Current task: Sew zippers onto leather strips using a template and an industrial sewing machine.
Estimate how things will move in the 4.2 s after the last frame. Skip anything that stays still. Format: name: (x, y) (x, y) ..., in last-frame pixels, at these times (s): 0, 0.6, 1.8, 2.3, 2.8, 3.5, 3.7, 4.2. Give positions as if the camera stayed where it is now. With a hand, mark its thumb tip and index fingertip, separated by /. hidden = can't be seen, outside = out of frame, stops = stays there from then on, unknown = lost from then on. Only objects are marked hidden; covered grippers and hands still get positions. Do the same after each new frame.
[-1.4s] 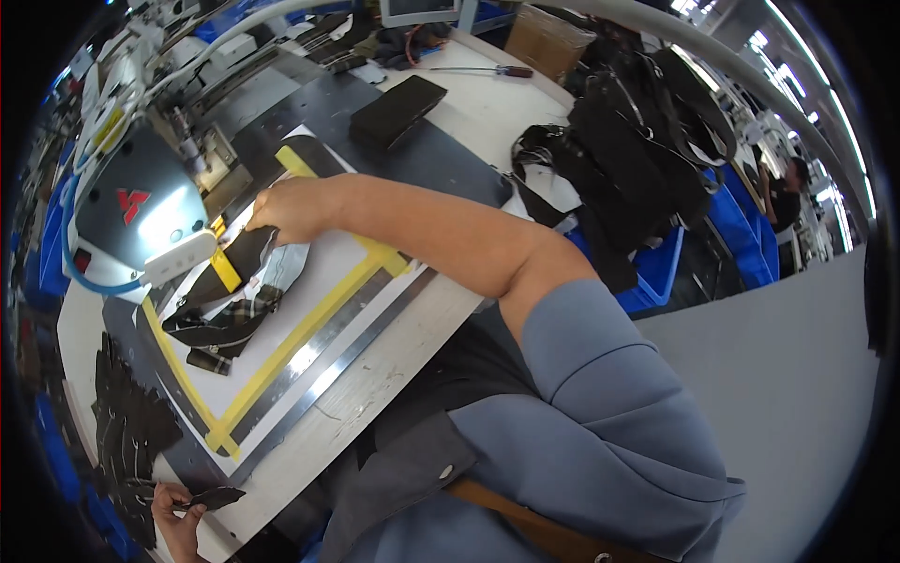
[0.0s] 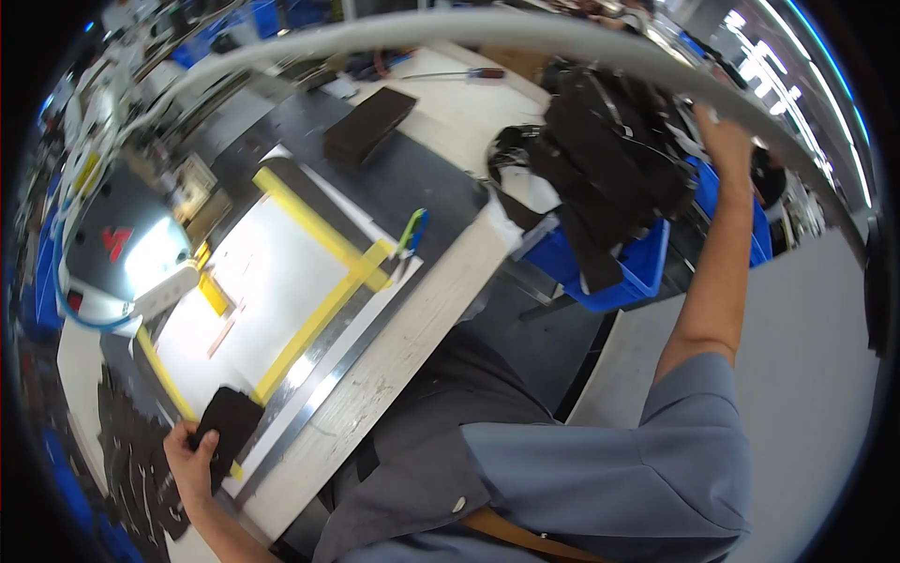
black leather strip with zipper: (215, 436) (223, 402) (178, 366) (179, 360) (181, 357) (174, 364) stops
left hand: (215, 430)/(204, 437) (242, 392)/(229, 388) (220, 294)/(212, 296) (237, 311)/(225, 295) (235, 310)/(227, 292) (224, 314)/(216, 298) stops
right hand: (701, 104)/(711, 82) (257, 339)/(249, 316) (249, 291)/(240, 277) (244, 281)/(238, 271) (245, 279)/(240, 268) stops

